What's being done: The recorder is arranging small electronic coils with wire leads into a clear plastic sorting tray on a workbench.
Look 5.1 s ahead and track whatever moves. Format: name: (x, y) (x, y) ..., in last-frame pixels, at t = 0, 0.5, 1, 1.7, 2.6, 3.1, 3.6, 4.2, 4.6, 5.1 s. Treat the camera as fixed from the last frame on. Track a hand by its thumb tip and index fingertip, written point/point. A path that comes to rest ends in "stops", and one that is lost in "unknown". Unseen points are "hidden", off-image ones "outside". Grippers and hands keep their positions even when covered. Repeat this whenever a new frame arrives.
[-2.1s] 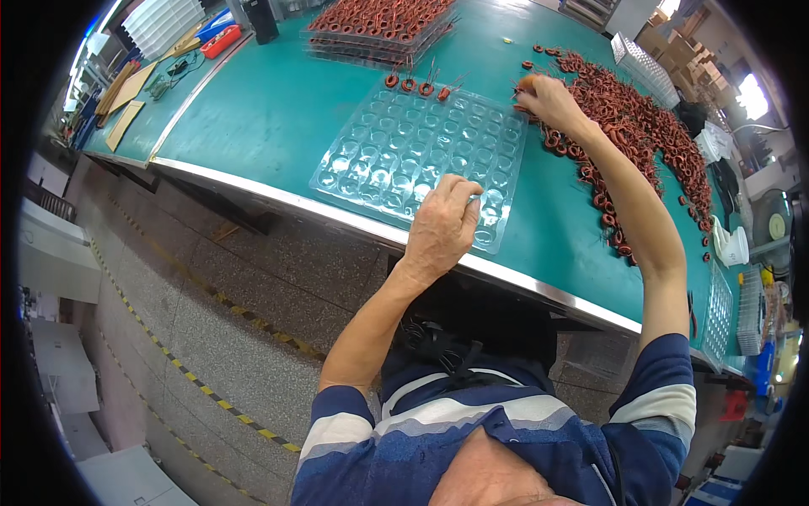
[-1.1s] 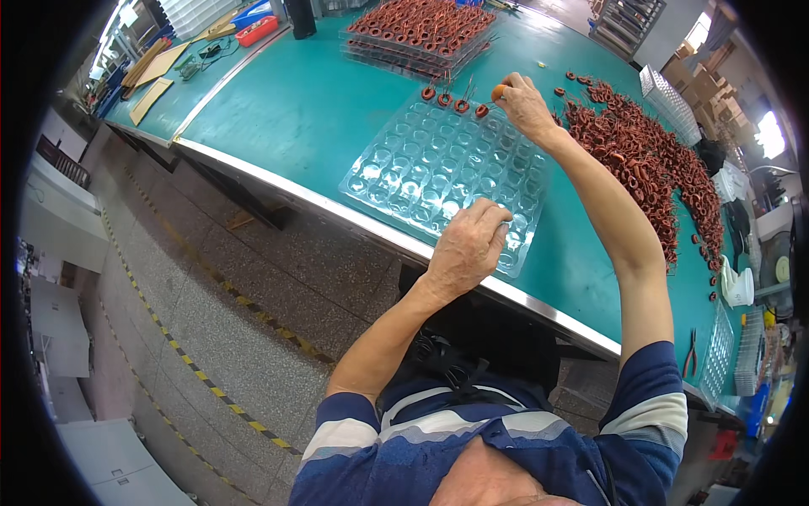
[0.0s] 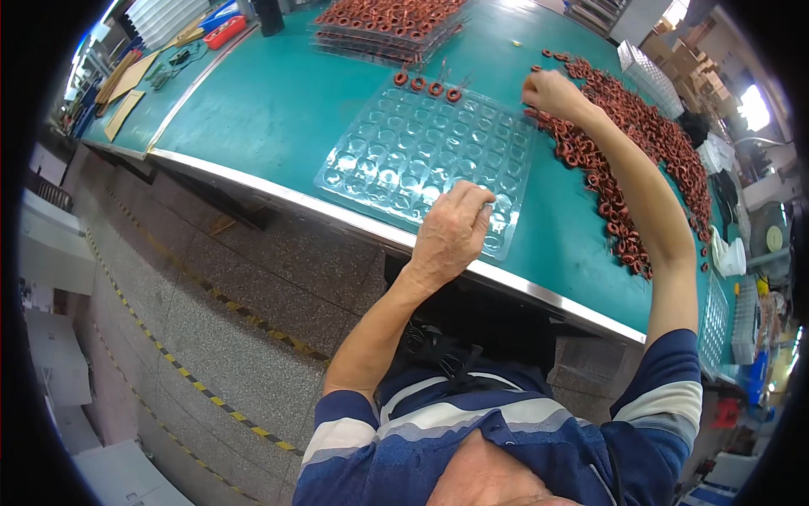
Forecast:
copper wire ring coil with leads: hidden (558, 156) (561, 189) (518, 220) (536, 228) (530, 216) (524, 216) (516, 236) (522, 240) (525, 238)
left hand: (485, 210)/(485, 200) (484, 204)/(485, 196) (555, 188)/(548, 172) (532, 228)/(534, 214) (554, 234)/(554, 231) (543, 230)/(547, 215) (538, 230)/(536, 213) (529, 235)/(528, 234) (537, 246)/(539, 243) (540, 243)/(534, 232)
right hand: (521, 97)/(525, 90) (564, 143)/(560, 130) (578, 170)/(578, 146) (552, 215)/(545, 198) (577, 226)/(566, 227) (565, 217)/(552, 215) (564, 236)/(546, 235) (566, 232)/(550, 226) (563, 252)/(550, 242) (559, 241)/(538, 248)

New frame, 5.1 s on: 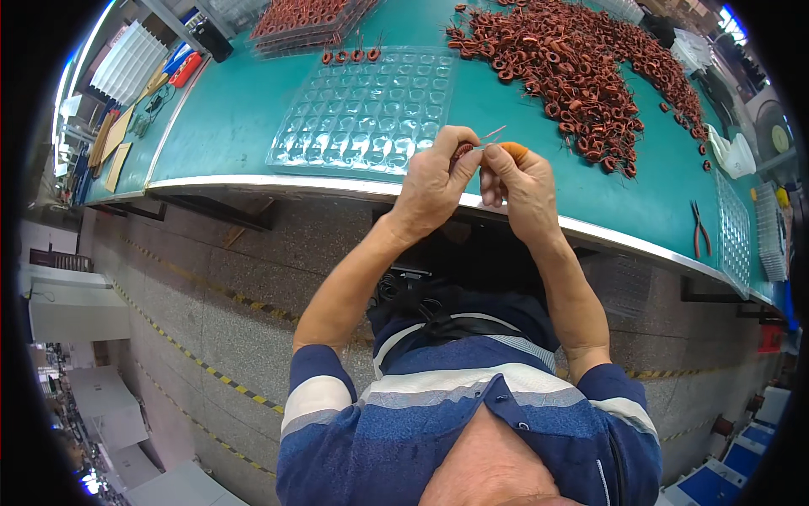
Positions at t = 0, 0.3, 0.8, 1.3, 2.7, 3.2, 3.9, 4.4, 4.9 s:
copper wire ring coil with leads: (463, 152) (468, 167) (469, 165) (479, 168) (466, 168) (456, 168) (408, 48) (393, 53) (393, 53)
left hand: (477, 152)/(472, 143) (474, 192)/(469, 167) (475, 159)/(487, 147) (477, 168)/(487, 171) (470, 166)/(479, 169) (466, 167)/(465, 155) (427, 148)/(418, 130) (435, 152)/(433, 143) (433, 150)/(432, 142)
right hand: (498, 145)/(483, 159) (489, 157)/(483, 177) (500, 156)/(498, 160) (515, 147)/(494, 154) (502, 151)/(487, 149) (494, 144)/(500, 129) (419, 28)/(419, 27) (405, 28)/(406, 22) (483, 52)/(478, 45)

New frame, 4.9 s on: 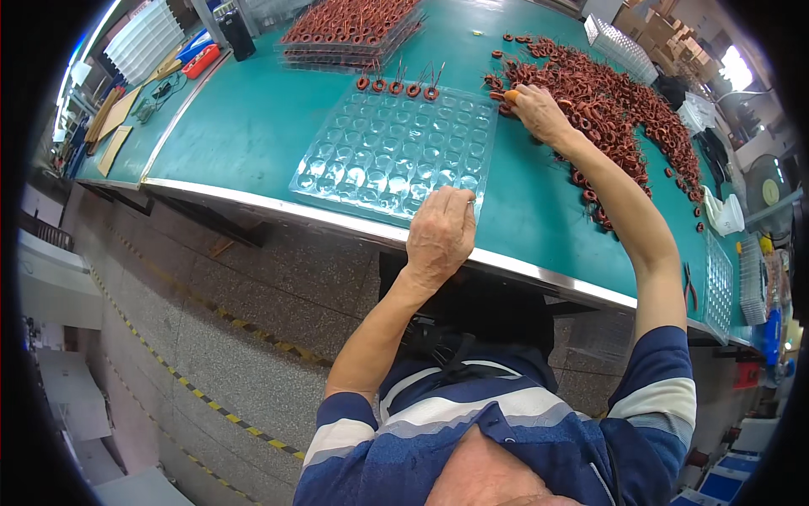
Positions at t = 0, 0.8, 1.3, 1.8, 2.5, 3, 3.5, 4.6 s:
copper wire ring coil with leads: (507, 108) (517, 131) (530, 318) hidden hidden (332, 233) (332, 233) (345, 256)
left hand: (468, 205)/(469, 198) (467, 203)/(468, 197) (499, 232)/(498, 217) (453, 281)/(455, 276) (363, 269)/(362, 264) (300, 337)/(298, 334) (307, 356)/(302, 349) (297, 367)/(292, 356)
right hand: (514, 106)/(510, 97) (554, 121)/(548, 113) (571, 130)/(561, 125) (523, 330)/(517, 322) (444, 336)/(437, 328) (399, 290)/(404, 297) (384, 276)/(386, 277) (351, 254)/(351, 250)

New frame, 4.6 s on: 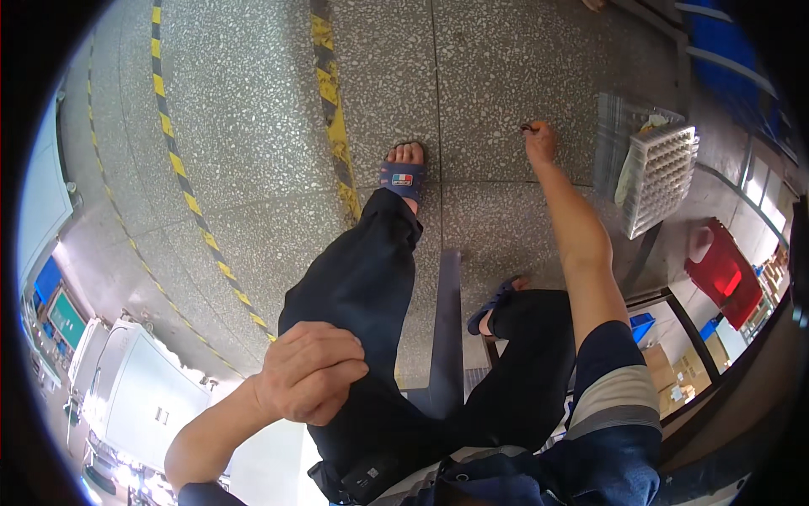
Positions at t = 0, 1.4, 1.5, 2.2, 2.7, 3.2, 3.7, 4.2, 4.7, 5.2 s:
copper wire ring coil with leads: (526, 128) outside outside outside outside outside outside outside outside outside
left hand: (339, 367)/(358, 364) outside outside outside outside outside outside outside outside outside
right hand: (526, 128)/(531, 126) outside outside outside outside outside outside outside outside outside

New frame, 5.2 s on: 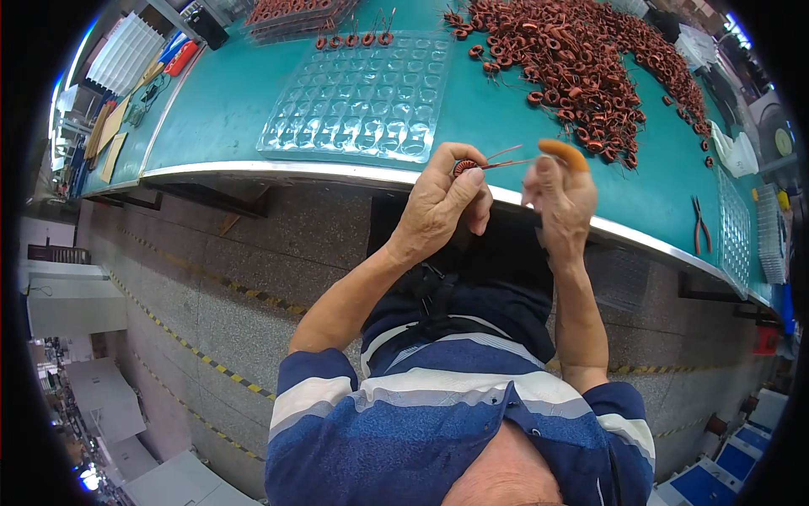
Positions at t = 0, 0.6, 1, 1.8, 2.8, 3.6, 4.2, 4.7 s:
copper wire ring coil with leads: (466, 170) (484, 193) (480, 178) (485, 181) (475, 189) (405, 30) (403, 37) (403, 37)
left hand: (477, 170)/(485, 167) (495, 214)/(490, 183) (482, 175)/(495, 162) (488, 176)/(499, 184) (488, 196)/(492, 190) (428, 145)/(423, 125) (425, 142)/(421, 127) (414, 116)/(406, 95)
right hand: (541, 158)/(534, 155) (510, 179)/(504, 195) (513, 168)/(511, 176) (525, 160)/(517, 148) (501, 178)/(501, 173) (417, 19)/(418, 15) (467, 28)/(455, 28) (500, 12)/(492, 10)

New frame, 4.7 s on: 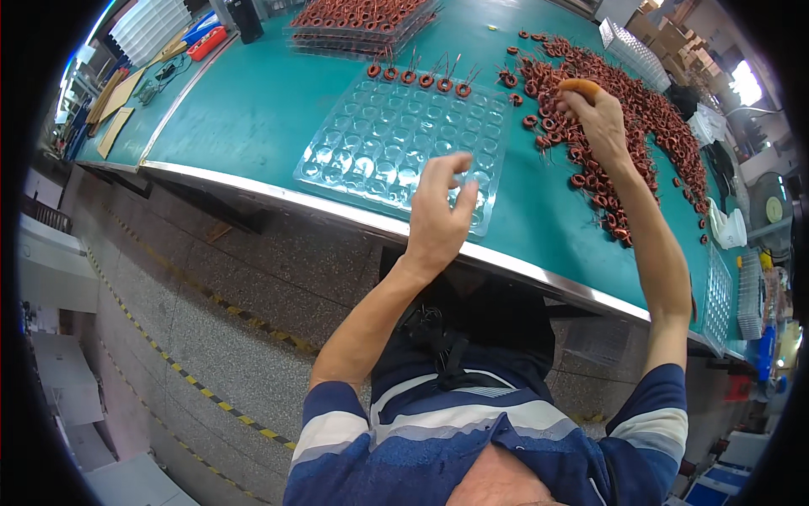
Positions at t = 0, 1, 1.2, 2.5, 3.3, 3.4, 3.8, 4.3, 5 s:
copper wire ring coil with leads: (561, 106) (519, 211) (520, 202) (494, 217) (505, 243) (498, 245) (499, 246) (484, 233) (504, 259)
left hand: (478, 185)/(473, 160) (535, 219)/(533, 195) (531, 210)/(529, 186) (511, 223)/(513, 206) (507, 241)/(508, 240) (514, 247)/(512, 244) (512, 246)/(521, 243) (496, 230)/(502, 227) (497, 278)/(500, 263)
right hand: (566, 92)/(557, 86) (542, 191)/(531, 191) (546, 192)/(551, 183) (560, 211)/(539, 204) (543, 217)/(529, 217) (541, 219)/(528, 221) (542, 237)/(537, 232) (556, 229)/(546, 219) (523, 248)/(518, 261)

